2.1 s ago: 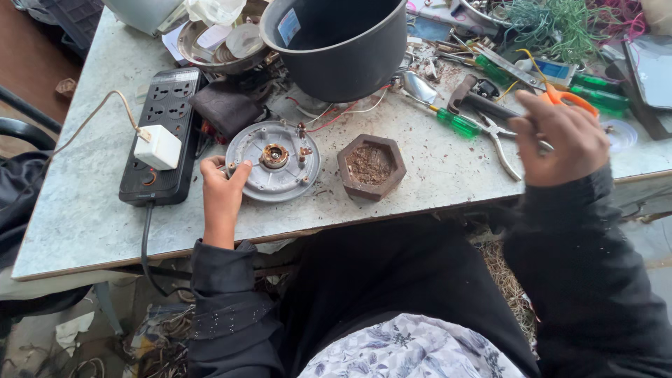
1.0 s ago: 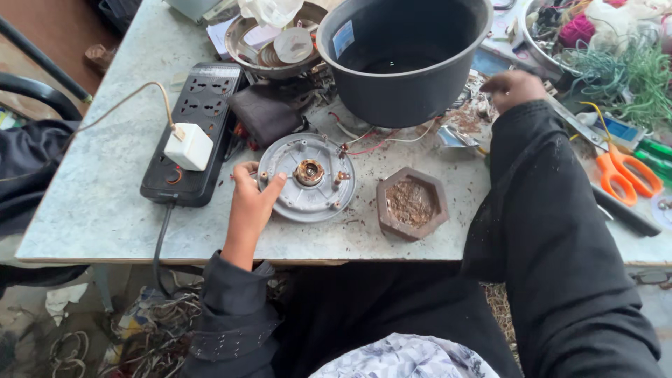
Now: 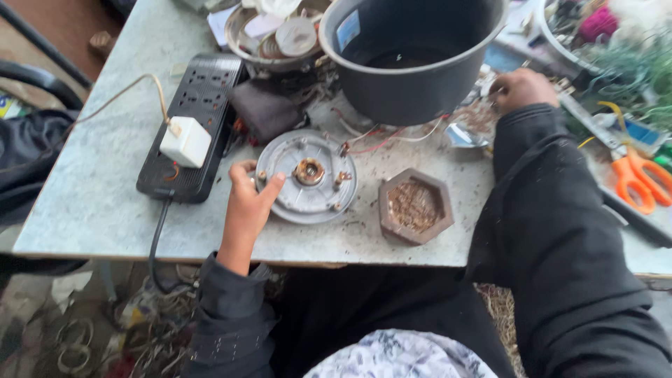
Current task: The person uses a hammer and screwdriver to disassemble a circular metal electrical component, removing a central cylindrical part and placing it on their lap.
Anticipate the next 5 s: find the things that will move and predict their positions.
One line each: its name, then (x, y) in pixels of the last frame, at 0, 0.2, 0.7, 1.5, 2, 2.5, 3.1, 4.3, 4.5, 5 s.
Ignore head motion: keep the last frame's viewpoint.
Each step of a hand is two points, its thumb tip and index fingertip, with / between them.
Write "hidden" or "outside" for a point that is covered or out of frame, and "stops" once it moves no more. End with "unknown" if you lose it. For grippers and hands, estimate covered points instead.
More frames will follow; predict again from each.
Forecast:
round metal heating plate: (307, 177) (304, 175) (303, 180) (298, 181) (296, 195) (326, 218) (356, 240) (363, 240) (362, 241) (364, 249)
green-handled screwdriver: (501, 170) (501, 170) (501, 170) (501, 170) (502, 177) (540, 237) (520, 229) (526, 254) stops
left hand: (282, 174)/(254, 163) (278, 176)/(255, 166) (277, 180)/(253, 169) (272, 185)/(249, 169) (271, 213)/(270, 203) (303, 238)/(300, 217) (344, 270)/(331, 239) (358, 284)/(346, 246) (358, 285)/(345, 245) (352, 291)/(349, 253)
right hand: (492, 97)/(490, 88) (490, 95)/(489, 93) (597, 95)/(596, 90) (548, 196)/(550, 185) (508, 190)/(531, 185) (527, 247)/(537, 238) (522, 232)/(530, 211) (364, 268)/(379, 231) (368, 271)/(378, 229) (364, 269)/(380, 239)

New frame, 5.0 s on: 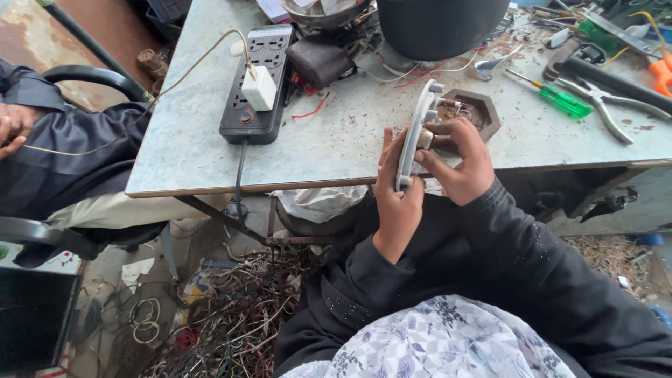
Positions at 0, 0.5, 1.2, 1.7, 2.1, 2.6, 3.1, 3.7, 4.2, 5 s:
round metal heating plate: (418, 134) (422, 134) (378, 120) (400, 128) (395, 117) (385, 112) (391, 111) (390, 111) (394, 114) (386, 110)
claw hammer with black handle: (609, 86) (609, 86) (609, 74) (593, 82) (576, 91) (544, 106) (513, 126) (454, 154) (481, 136) (469, 146)
left hand: (410, 177)/(407, 132) (420, 173)/(410, 135) (367, 123)/(350, 110) (377, 138)/(364, 128) (377, 136)/(357, 120) (377, 141)/(361, 119) (379, 142)/(370, 121) (381, 141)/(370, 118) (379, 141)/(370, 119) (374, 141)/(360, 126)
right hand: (419, 154)/(430, 127) (429, 155)/(434, 122) (625, 102)/(633, 88) unknown

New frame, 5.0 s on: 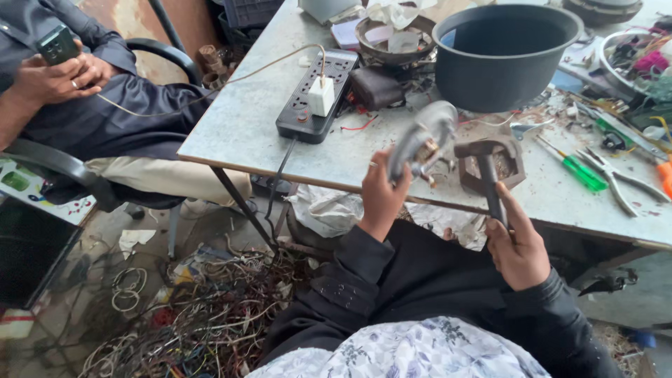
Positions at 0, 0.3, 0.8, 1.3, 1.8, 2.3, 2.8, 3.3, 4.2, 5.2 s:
round metal heating plate: (423, 142) (411, 152) (412, 162) (407, 167) (414, 133) (403, 131) (406, 142) (419, 147) (419, 152) (399, 141)
claw hammer with black handle: (491, 187) (495, 209) (509, 217) (526, 218) (522, 221) (491, 218) (439, 132) (446, 124) (453, 215) (457, 200)
left hand: (405, 165)/(396, 149) (397, 163)/(373, 136) (403, 171)/(387, 138) (408, 174)/(411, 148) (412, 135)/(396, 122) (409, 142)/(385, 129) (414, 157)/(392, 136) (403, 136)/(401, 110) (414, 159)/(414, 146) (392, 156)/(391, 136)
right hand: (491, 225)/(500, 187) (497, 246)/(505, 210) (509, 251)/(518, 217) (522, 253)/(535, 219) (513, 260)/(533, 219) (483, 256)/(488, 219) (428, 169)/(434, 152) (444, 158)/(442, 155) (454, 246)/(467, 211) (459, 232)/(473, 202)

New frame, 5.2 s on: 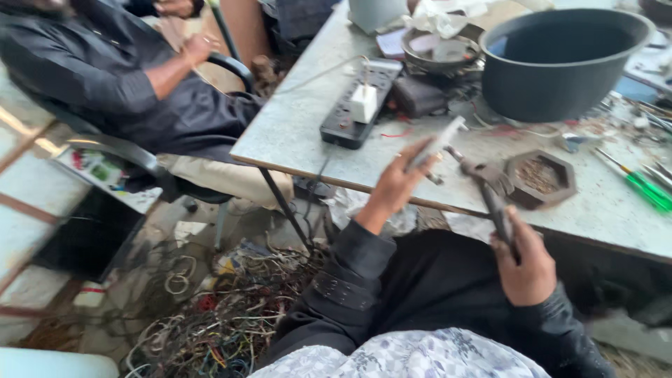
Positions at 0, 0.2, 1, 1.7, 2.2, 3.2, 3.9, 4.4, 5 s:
round metal heating plate: (436, 146) (407, 130) (395, 130) (416, 146) (418, 143) (483, 181) (517, 238) (541, 256) (519, 256)
claw hammer with black handle: (496, 206) (583, 186) (616, 197) stops
green-handled screwdriver: (640, 185) (640, 185) (625, 175) (454, 185) (627, 182) (582, 208) stops
left hand: (428, 160)/(427, 141) (399, 146)/(406, 137) (380, 153)/(385, 142) (396, 148)/(402, 136) (400, 146)/(408, 137) (409, 160)/(462, 164) (482, 227)/(505, 220) (505, 258)/(530, 253) (480, 258)/(499, 247)
right hand: (498, 239)/(514, 208) (574, 222)/(599, 195) (623, 179)/(622, 168) (469, 211)/(456, 178) (621, 197)/(631, 177) (528, 217)/(515, 193) (576, 280)/(556, 257) (605, 312)/(581, 281) (575, 309)/(561, 270)

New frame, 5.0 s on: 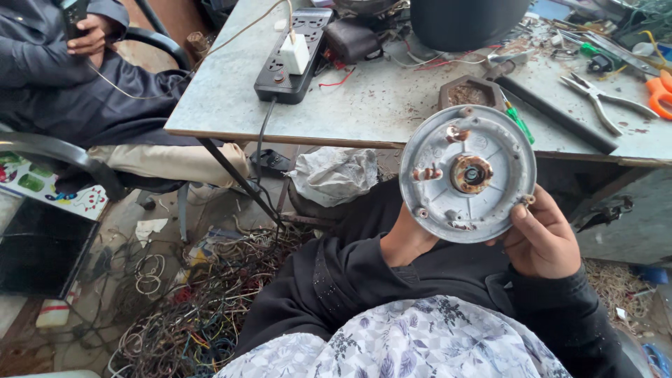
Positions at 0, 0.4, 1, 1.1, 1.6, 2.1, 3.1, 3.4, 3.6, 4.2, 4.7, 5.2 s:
round metal heating plate: (468, 174) (463, 179) (478, 197) (480, 196) (497, 186) (517, 195) (519, 181) (502, 94) (501, 65) (477, 55) (478, 55) (466, 37)
left hand: (435, 185)/(451, 173) (414, 190)/(430, 189) (460, 216)/(469, 184) (466, 218)/(475, 184) (475, 209)/(491, 194) (485, 240)/(510, 183) (501, 218)/(511, 172) (476, 122)/(485, 88) (471, 85)/(501, 42) (450, 63)/(469, 41) (466, 72)/(482, 49) (451, 37)/(450, 40)
right hand: (519, 209)/(505, 177) (512, 214)/(499, 181) (490, 220)/(501, 185) (488, 219)/(501, 187) (494, 214)/(519, 178) (494, 223)/(516, 203) (504, 208)/(534, 179) (487, 130)/(514, 99) (501, 103)/(527, 74) (554, 124)/(553, 117) (560, 128)/(552, 118) (555, 126)/(560, 112)

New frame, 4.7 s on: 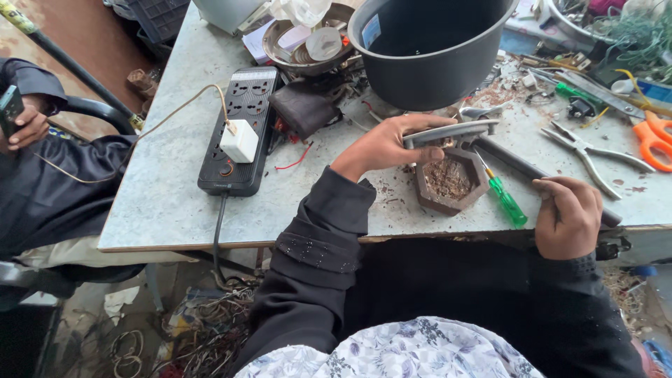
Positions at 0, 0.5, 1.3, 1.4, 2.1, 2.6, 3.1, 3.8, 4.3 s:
round metal heating plate: (449, 134) (431, 102) (434, 115) (436, 118) (435, 115) (434, 115) (435, 116) (431, 115) (429, 114)
claw hammer with black handle: (530, 171) (524, 172) (573, 155) (565, 155) (507, 167) (542, 177) (551, 148) (540, 150) (540, 150)
green-handled screwdriver: (502, 195) (502, 195) (502, 195) (502, 195) (502, 195) (502, 195) (502, 195) (568, 146) (587, 136)
left hand: (439, 157)/(453, 124) (416, 108)/(414, 101) (407, 97)/(416, 101) (409, 96)/(420, 108) (408, 93)/(423, 102) (409, 94)/(426, 106) (408, 96)/(423, 106) (401, 94)/(421, 105) (401, 95)/(423, 103)
right hand: (547, 196)/(538, 186) (541, 192)/(545, 177) (585, 189)/(595, 170) (576, 195)/(583, 171) (525, 202)/(535, 167) (555, 206)/(566, 176) (564, 165)/(562, 148) (570, 165)/(563, 158) (541, 159)/(554, 138)

